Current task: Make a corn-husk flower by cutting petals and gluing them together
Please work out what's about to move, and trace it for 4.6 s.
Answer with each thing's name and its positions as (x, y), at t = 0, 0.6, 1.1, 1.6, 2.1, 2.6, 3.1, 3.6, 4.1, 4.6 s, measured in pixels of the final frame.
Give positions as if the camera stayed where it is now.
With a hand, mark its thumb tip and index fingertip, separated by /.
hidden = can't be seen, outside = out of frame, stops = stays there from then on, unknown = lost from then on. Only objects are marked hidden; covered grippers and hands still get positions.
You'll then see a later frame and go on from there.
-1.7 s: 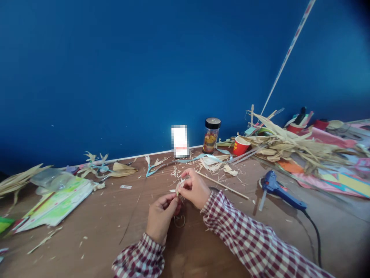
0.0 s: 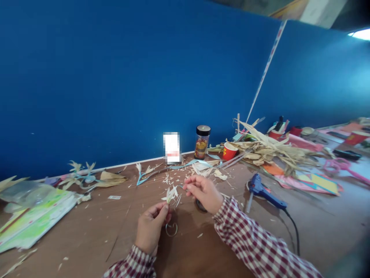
small corn-husk flower: (169, 198) (165, 197) (160, 195) stops
blue hot glue gun: (262, 192) (262, 192) (262, 192) (262, 192) (270, 189) (271, 182) (300, 185) (208, 187) (189, 191) (186, 198)
left hand: (170, 205)/(170, 204) (166, 204)/(166, 202) (161, 202)/(161, 201) (163, 203)/(162, 201) (163, 203)/(162, 201) (164, 203)/(162, 201) (165, 203)/(163, 201) (163, 202)/(163, 202) stops
right hand: (189, 185)/(186, 183) (200, 206)/(199, 206) (182, 223)/(181, 220) (253, 200)/(248, 195) (284, 200)/(278, 192) (287, 196)/(282, 187) (315, 206)/(311, 191) (215, 200)/(209, 192) (195, 202)/(193, 210) (194, 203)/(192, 215)

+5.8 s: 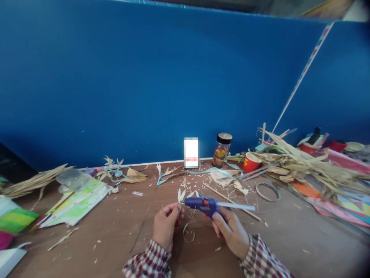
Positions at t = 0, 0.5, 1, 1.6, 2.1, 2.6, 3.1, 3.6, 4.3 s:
right hand: (213, 214)/(213, 226) (216, 209)/(211, 218) (217, 208)/(209, 216) (214, 209)/(209, 219) (214, 208)/(208, 218) (213, 210)/(210, 221) (214, 210)/(210, 220) (213, 210)/(212, 223) (213, 211)/(213, 223)

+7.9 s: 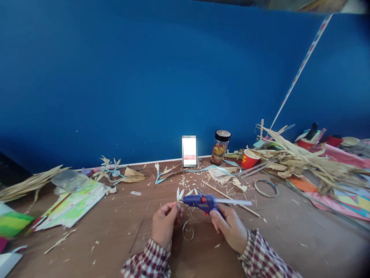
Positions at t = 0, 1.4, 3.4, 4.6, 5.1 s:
small corn-husk flower: (179, 197) (179, 197) (179, 195) (169, 197) (169, 198)
blue hot glue gun: (203, 203) (203, 203) (278, 195) stops
left hand: (180, 202)/(181, 205) (180, 203)/(181, 205) (182, 204)/(180, 201) (171, 204)/(172, 202) (172, 205)/(172, 204)
right hand: (211, 210)/(212, 221) (212, 210)/(212, 222) (293, 203)/(291, 194) unknown

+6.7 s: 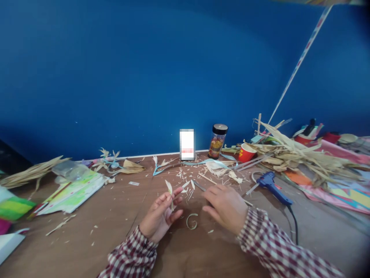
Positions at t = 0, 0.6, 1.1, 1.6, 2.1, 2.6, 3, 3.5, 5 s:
small corn-husk flower: (171, 191) (167, 189) (173, 188) (174, 190) (171, 187) (169, 188) (169, 187) (170, 186) (187, 188)
cut corn-husk petal: (193, 185) (193, 185) (193, 185) (193, 185) (193, 185) (191, 183) (192, 184) (184, 185) (188, 184)
left hand: (173, 197)/(173, 198) (170, 193)/(170, 196) (174, 196)/(174, 195) (174, 196)/(174, 196) (173, 195)/(174, 194) (170, 194)/(170, 194) (172, 194)/(171, 194) (173, 193)/(173, 193) (189, 196)/(189, 194)
right hand: (204, 207)/(203, 198) (182, 205)/(178, 195) (197, 207)/(197, 210) (201, 212)/(198, 207) (192, 180)/(191, 179) (192, 185)/(191, 182) (196, 183)/(191, 183) (187, 187)/(186, 188) (190, 187)/(193, 189)

